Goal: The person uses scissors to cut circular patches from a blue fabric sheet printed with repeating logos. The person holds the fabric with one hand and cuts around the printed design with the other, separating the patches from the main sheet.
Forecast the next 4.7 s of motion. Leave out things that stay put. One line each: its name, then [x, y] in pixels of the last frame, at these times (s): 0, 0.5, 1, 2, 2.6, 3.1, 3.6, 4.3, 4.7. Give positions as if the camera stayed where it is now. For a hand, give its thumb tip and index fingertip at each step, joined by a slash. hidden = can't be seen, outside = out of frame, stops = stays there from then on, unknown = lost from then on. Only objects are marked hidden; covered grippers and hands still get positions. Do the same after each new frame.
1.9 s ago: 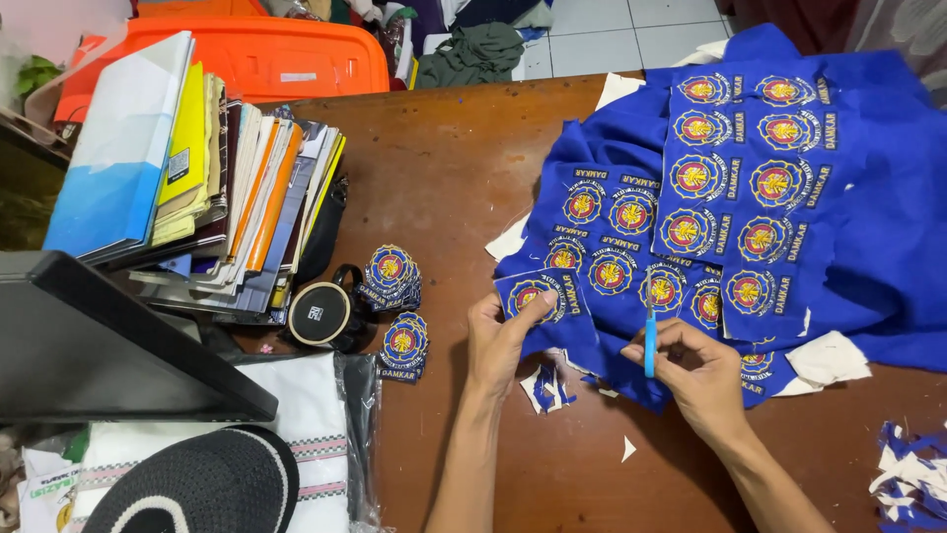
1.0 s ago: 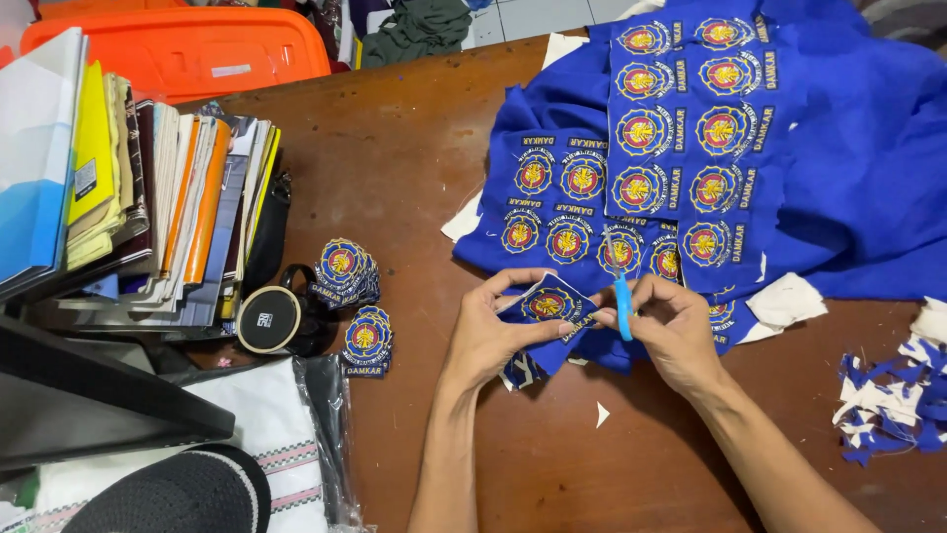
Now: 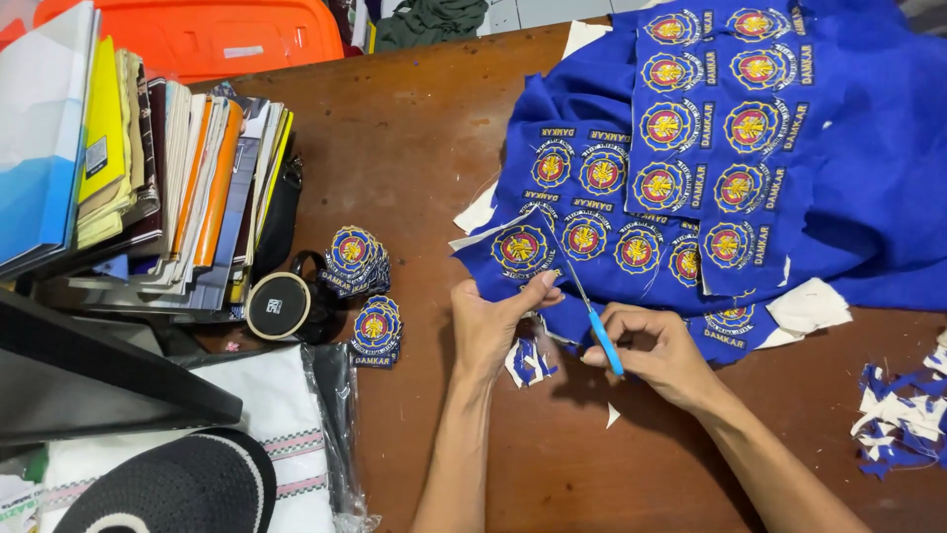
left hand: [558, 275]/[548, 280] [551, 270]/[542, 268] [569, 280]/[557, 270] [573, 284]/[561, 275] [576, 288]/[563, 276] [574, 286]/[564, 279] [569, 295]/[558, 284] stops

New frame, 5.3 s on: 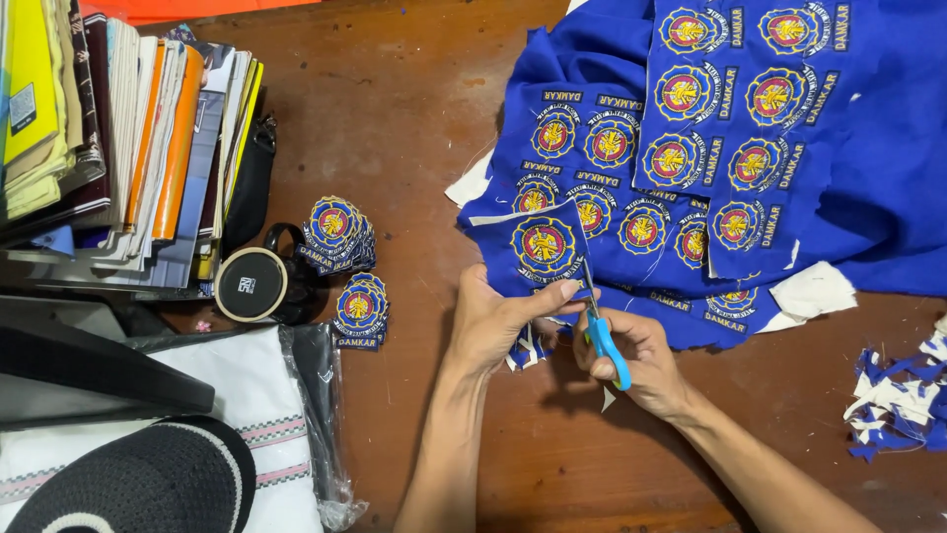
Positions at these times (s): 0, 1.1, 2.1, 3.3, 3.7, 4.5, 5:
square blue fabric piece with one logo: [540, 247] [544, 248] [542, 247] [588, 241] [596, 242] [600, 246] [601, 249]
left hand: [582, 290]/[568, 276] [584, 294]/[572, 274] [580, 294]/[567, 279] [564, 274]/[544, 254] [558, 270]/[549, 257] [553, 266]/[547, 270] [553, 268]/[550, 268]

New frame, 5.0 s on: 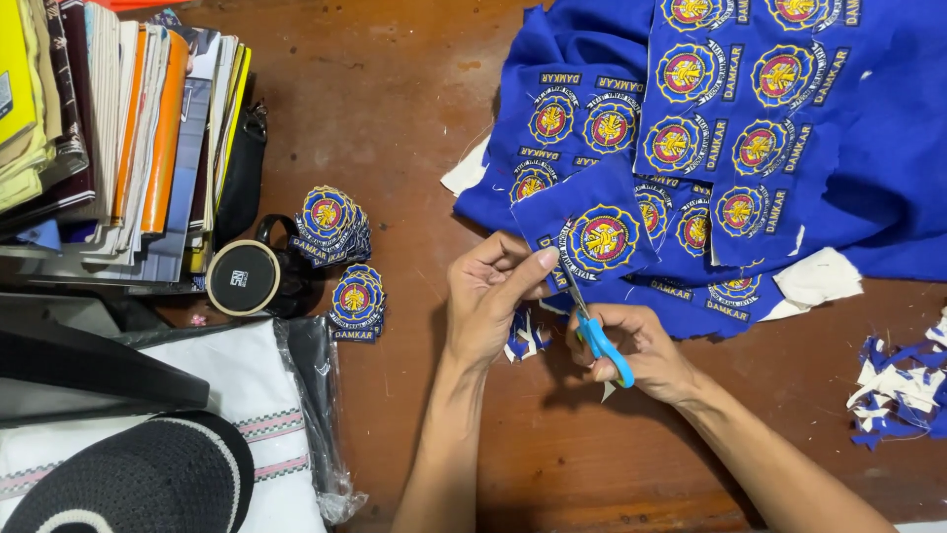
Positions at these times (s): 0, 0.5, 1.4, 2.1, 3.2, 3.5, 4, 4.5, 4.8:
blue-handled scissors: [587, 321] [587, 322] [586, 324] [585, 324] [586, 322] [585, 320] [584, 319] [583, 329] [592, 352]
square blue fabric piece with one logo: [599, 237] [600, 236] [601, 241] [600, 240] [604, 240] [603, 240] [601, 240] [591, 233] [567, 227]
left hand: [550, 257]/[547, 257] [549, 256]/[546, 258] [551, 259]/[547, 262] [550, 257]/[546, 258] [552, 261]/[547, 260] [549, 261]/[544, 262] [551, 259]/[542, 264] [542, 253]/[536, 257] [521, 245]/[514, 248]
right hand: [587, 370]/[584, 356] [582, 368]/[586, 356] [574, 371]/[590, 356] [565, 369]/[584, 356] [579, 368]/[573, 344] [571, 367]/[578, 350] [561, 367]/[582, 358] [593, 381]/[574, 355] [598, 420]/[623, 388]

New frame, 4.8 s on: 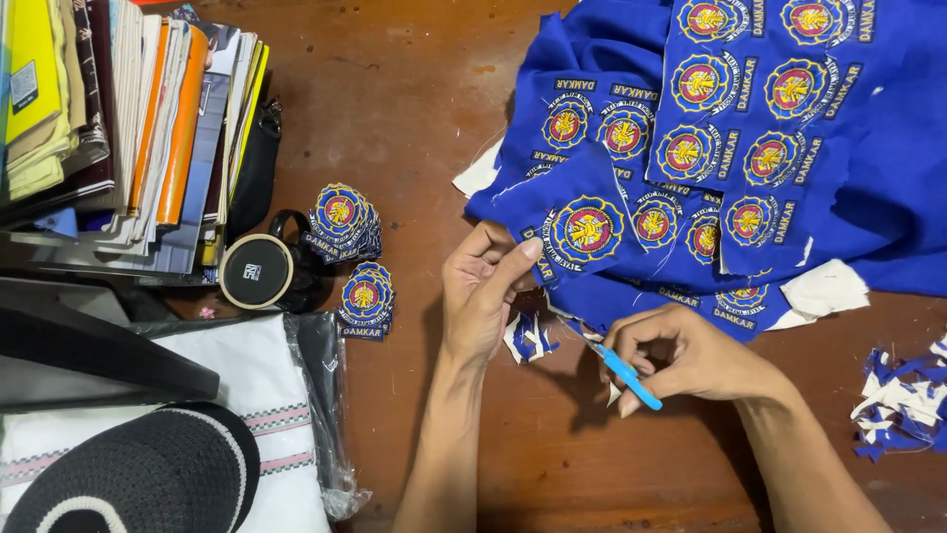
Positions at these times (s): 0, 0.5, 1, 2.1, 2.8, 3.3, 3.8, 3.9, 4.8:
blue-handled scissors: [604, 354] [619, 325] [581, 330] [594, 325] [593, 328] stops
square blue fabric piece with one logo: [583, 230] [575, 235] [574, 243] [593, 259] [595, 264] [597, 269] [594, 265] [594, 266] [598, 272]
left hand: [537, 246]/[528, 249] [529, 242]/[516, 244] [537, 239]/[526, 221] [562, 251]/[548, 228] [556, 250]/[544, 232] [563, 256]/[551, 241] [558, 255]/[545, 240] [556, 252]/[543, 239] [566, 263]/[552, 249]
right hand: [609, 422]/[634, 390] [607, 372]/[644, 347] [586, 379]/[598, 358] [603, 369]/[607, 369] [598, 376]/[615, 366] [605, 376]/[604, 368] [595, 375]/[605, 370] [596, 375]/[607, 370] [605, 380]/[599, 369]

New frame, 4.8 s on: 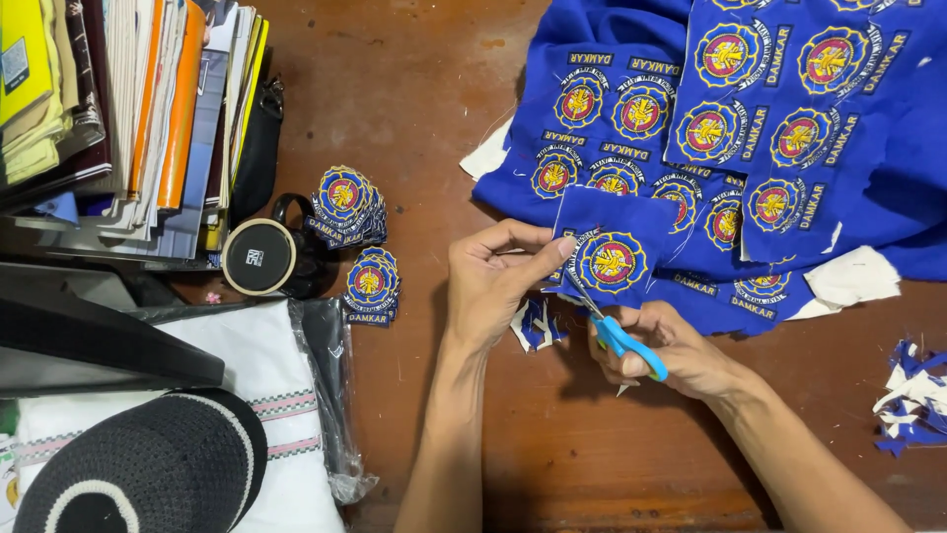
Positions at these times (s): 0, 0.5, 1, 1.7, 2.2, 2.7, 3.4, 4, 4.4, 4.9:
left hand: [575, 250]/[561, 234] [578, 253]/[565, 236] [573, 250]/[559, 236] [573, 253]/[562, 242] [559, 253]/[547, 246] [564, 254]/[549, 248] [570, 255]/[556, 252] [566, 256]/[551, 255] [570, 254]/[555, 256] [580, 256]/[560, 262]

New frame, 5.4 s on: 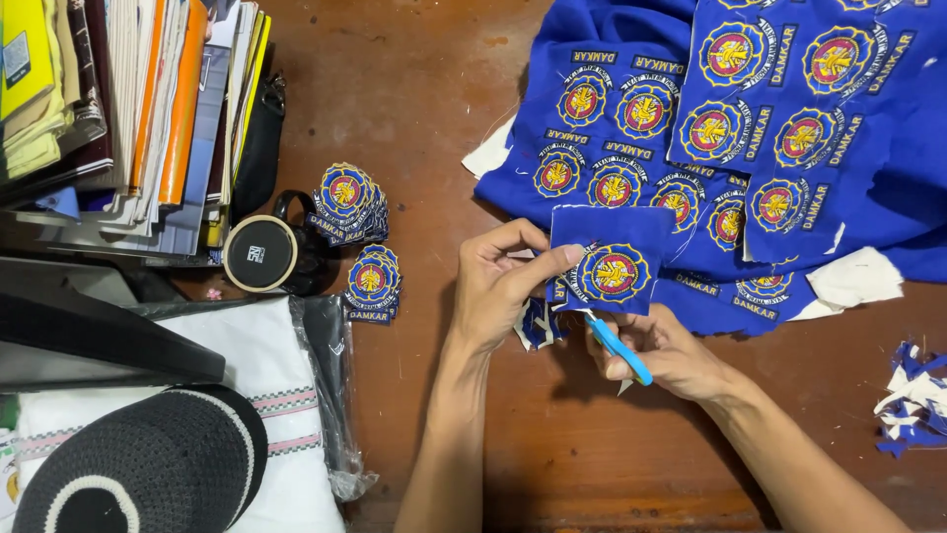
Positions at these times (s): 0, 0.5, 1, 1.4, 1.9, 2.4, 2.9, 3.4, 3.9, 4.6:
blue-handled scissors: [598, 326] [597, 324] [599, 324] [597, 322] [598, 323] [599, 320] [624, 360] [663, 281] [670, 264] [627, 283]
square blue fabric piece with one logo: [611, 269] [609, 268] [614, 269] [611, 265] [618, 271] [615, 259] [581, 211] [610, 222] [634, 236] [547, 193]
left hand: [580, 254]/[559, 260] [577, 252]/[556, 261] [580, 256]/[562, 263] [579, 253]/[561, 259] [584, 256]/[566, 263] [580, 249]/[563, 257] [534, 218]/[522, 230] [586, 242]/[557, 210] [621, 266]/[592, 222] [549, 222]/[519, 201]
right hand: [600, 373]/[606, 359] [595, 369]/[607, 358] [600, 368]/[607, 356] [597, 368]/[608, 357] [601, 371]/[608, 353] [599, 370]/[607, 357] [636, 420]/[668, 369] [629, 313]/[668, 307] [642, 287]/[679, 300] [606, 322]/[628, 316]

